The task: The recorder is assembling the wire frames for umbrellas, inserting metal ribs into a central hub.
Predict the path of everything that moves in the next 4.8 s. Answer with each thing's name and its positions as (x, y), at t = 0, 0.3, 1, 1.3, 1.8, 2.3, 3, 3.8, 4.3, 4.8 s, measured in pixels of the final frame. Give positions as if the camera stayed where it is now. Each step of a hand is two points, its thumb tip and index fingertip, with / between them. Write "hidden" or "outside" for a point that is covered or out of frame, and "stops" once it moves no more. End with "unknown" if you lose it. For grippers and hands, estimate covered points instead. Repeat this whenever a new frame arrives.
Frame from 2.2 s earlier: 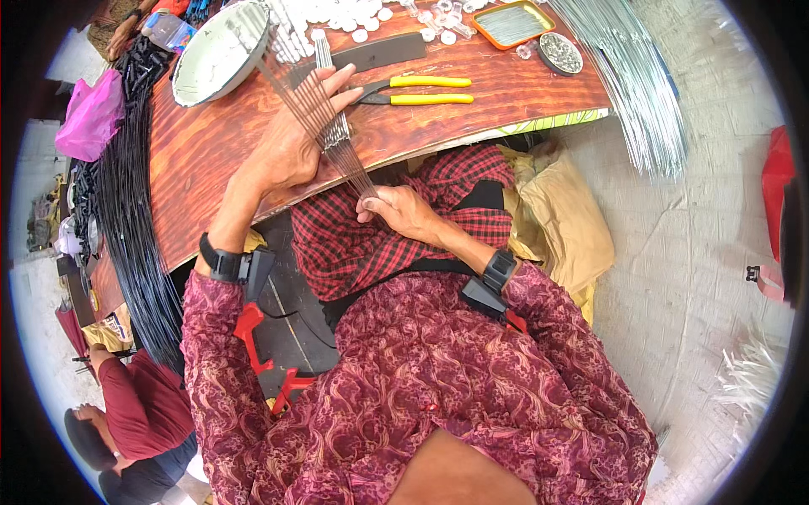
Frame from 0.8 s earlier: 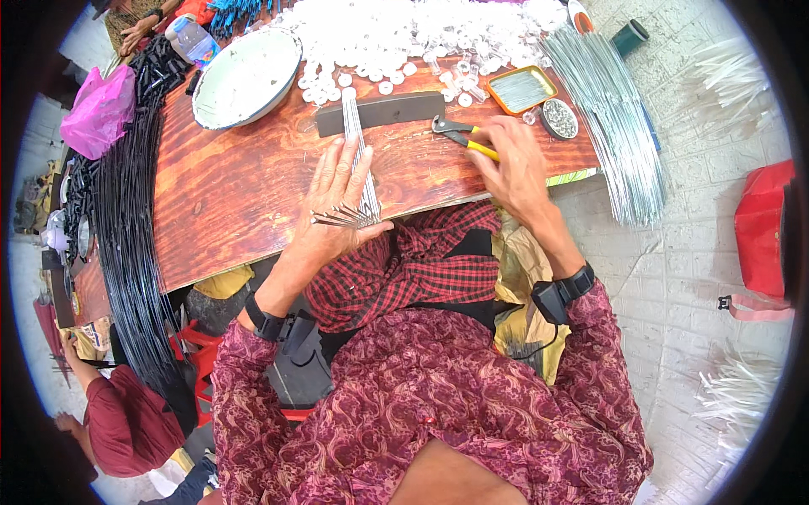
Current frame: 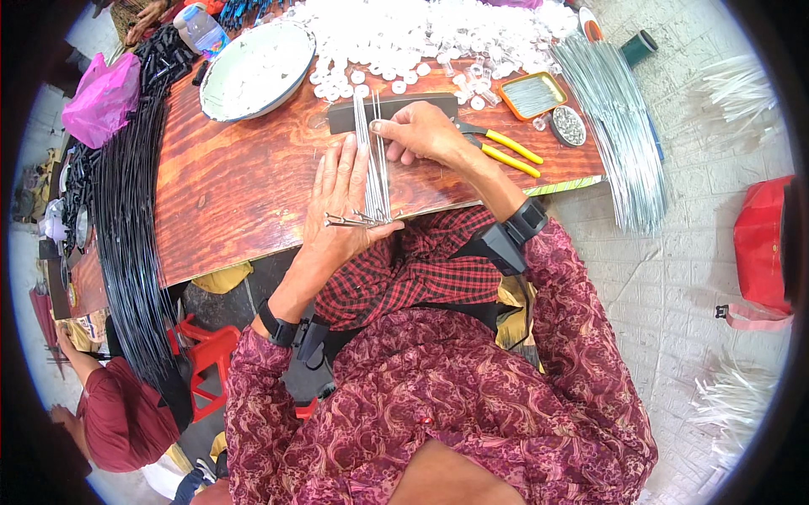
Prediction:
bundle of metal umbrella ribs: (377, 202) (376, 203) (375, 203) (370, 209) (374, 196) (377, 193) (376, 192) (372, 182) (395, 169) (398, 167)
left hand: (396, 226)/(362, 144) (396, 224)/(360, 144) (393, 221)/(366, 143) (382, 204)/(361, 147) (392, 232)/(368, 147) (388, 227)/(363, 150) (400, 219)/(402, 159) (385, 207)/(387, 163) (405, 217)/(402, 160) (414, 217)/(404, 161)
right hand: (377, 130)/(388, 142) (366, 138)/(381, 148) (404, 190)/(388, 161) (368, 252)/(362, 221) (377, 237)/(384, 219) (378, 223)/(383, 205) (376, 229)/(381, 206) (375, 227)/(378, 203) (398, 230)/(398, 221) (402, 216)/(397, 202)

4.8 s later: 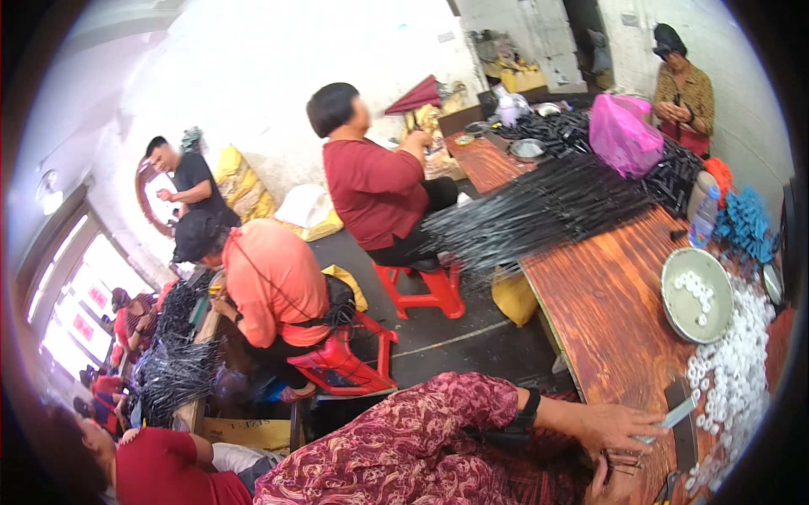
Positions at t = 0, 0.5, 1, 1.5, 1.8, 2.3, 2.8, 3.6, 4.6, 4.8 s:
bundle of metal umbrella ribs: (638, 446) (642, 436) (636, 436) (639, 437) (630, 444) (610, 440) stops
left hand: (595, 470)/(644, 448) (594, 466)/(636, 447) (601, 453)/(637, 445) (595, 461)/(642, 444) (601, 451)/(642, 450) (591, 448)/(646, 437) (600, 458)/(652, 443) stops
right hand: (602, 463)/(613, 456) (599, 462)/(609, 457) (601, 454)/(614, 445) (607, 455)/(614, 448) (594, 459)/(600, 452) (593, 463)/(610, 458) (558, 492)/(558, 491) (529, 483)/(530, 476) (532, 446)/(550, 439) (524, 425)/(544, 427)

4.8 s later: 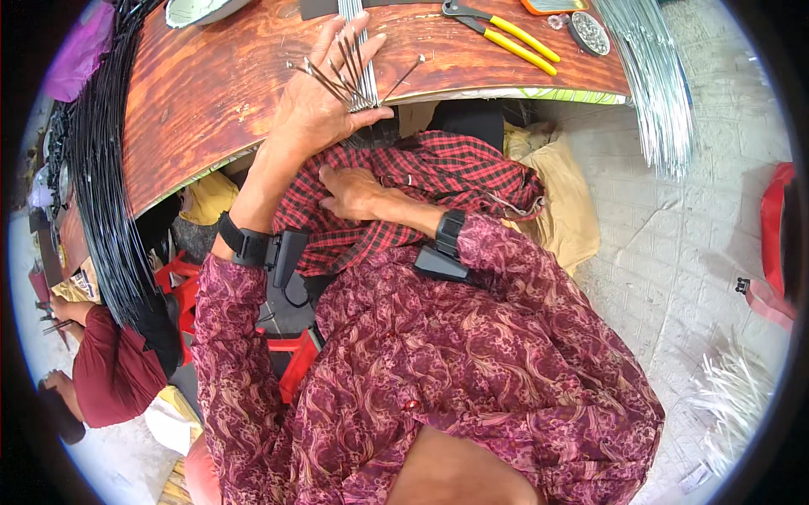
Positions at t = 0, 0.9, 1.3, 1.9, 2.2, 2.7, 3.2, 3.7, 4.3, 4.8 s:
bundle of metal umbrella ribs: (363, 91) (363, 104) (358, 89) (361, 92) (361, 97) (361, 95) (355, 81) (359, 61) (356, 70) (360, 76)
left hand: (383, 110)/(389, 38) (379, 120)/(382, 41) (369, 111)/(385, 41) (368, 116)/(385, 43) (372, 116)/(385, 42) (374, 113)/(383, 42) (378, 126)/(380, 34) (354, 84)/(361, 32) (334, 67)/(348, 34) (327, 73)/(344, 32)
right hand: (324, 206)/(334, 179) (405, 184)/(401, 180) (354, 122)/(345, 84) (360, 123)/(357, 94) (371, 120)/(373, 94) (368, 120)/(373, 99) (353, 122)/(353, 100) (351, 112)/(361, 95) (355, 111)/(371, 87) (363, 108)/(367, 89)

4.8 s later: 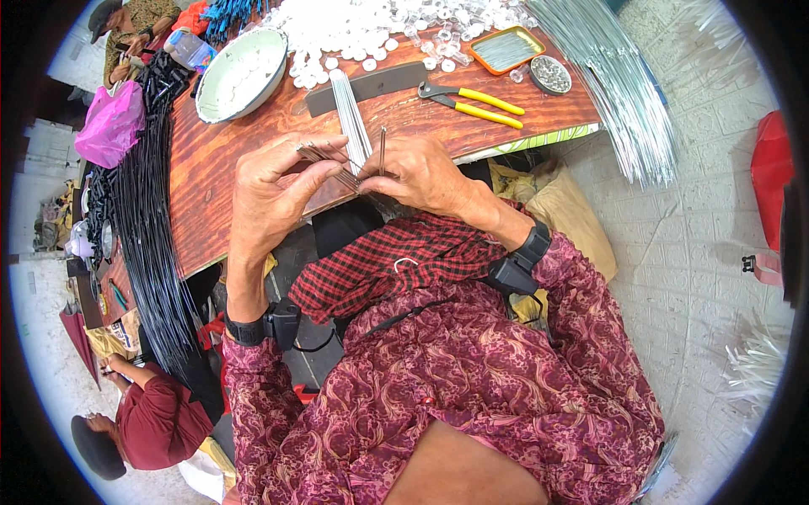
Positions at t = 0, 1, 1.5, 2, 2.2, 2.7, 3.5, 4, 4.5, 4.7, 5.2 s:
left hand: (331, 171)/(338, 138) (337, 162)/(343, 125) (343, 168)/(347, 129) (351, 169)/(352, 138) (349, 170)/(351, 142) (345, 167)/(347, 137) (341, 166)/(340, 126) (341, 160)/(340, 120) (337, 159)/(338, 121) (336, 159)/(336, 123) (339, 163)/(339, 129)

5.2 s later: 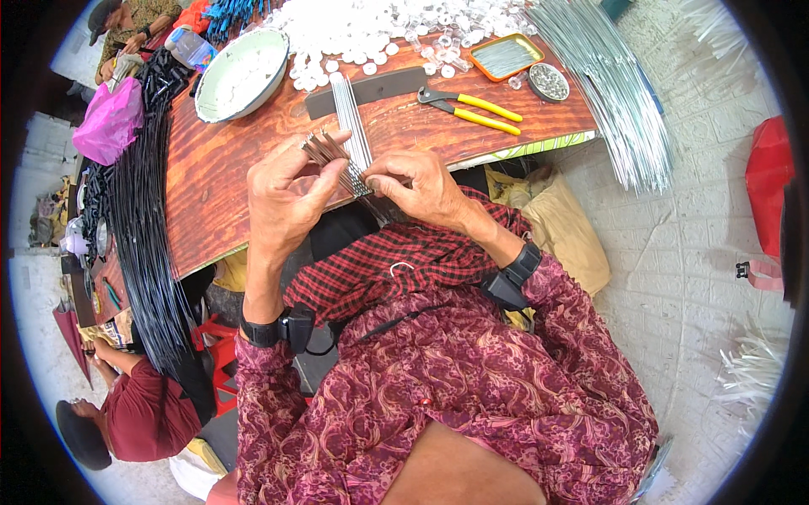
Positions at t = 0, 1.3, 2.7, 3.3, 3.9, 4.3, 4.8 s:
bundle of metal umbrella ribs: (356, 174) (354, 174) (363, 165) (362, 165) (357, 154) (358, 160) (359, 165)
left hand: (340, 166)/(340, 132) (334, 169)/(338, 140) (357, 164)/(361, 155) (338, 159)/(333, 108) (345, 153)/(346, 133) (340, 159)/(344, 141) (336, 163)/(338, 145)
right hand: (375, 181)/(370, 176) (369, 182)/(369, 176) (346, 149)/(338, 136) (344, 148)/(346, 137) (351, 173)/(352, 161) (353, 189)/(345, 166) (346, 194)/(330, 164)

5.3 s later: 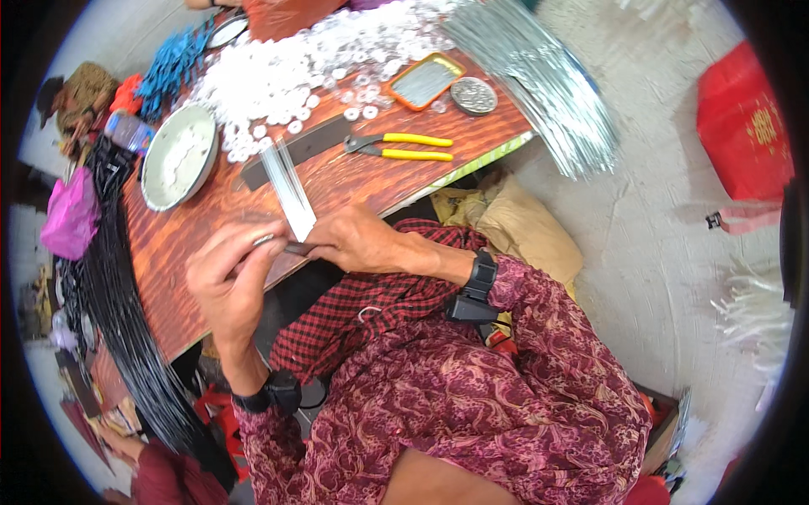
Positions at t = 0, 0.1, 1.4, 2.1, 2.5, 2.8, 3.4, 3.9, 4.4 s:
short thin tie wire: hidden hidden hidden (296, 206) (294, 215) (292, 216) (281, 222) (285, 217) (305, 208)
left hand: (271, 241)/(271, 224) (274, 239)/(273, 222) (274, 248)/(275, 231) (282, 237)/(281, 218) (283, 235)/(282, 218) (286, 235)/(284, 217) (296, 233)/(295, 216) (303, 234)/(309, 222) (328, 246)/(335, 236)
right hand: (313, 256)/(313, 246) (314, 255)/(315, 246) (417, 78)/(416, 76) (327, 199)/(297, 199) (327, 206)/(298, 206) (329, 205)/(301, 204) (310, 203)/(299, 204) (285, 230)/(269, 213) (306, 224)/(279, 176)

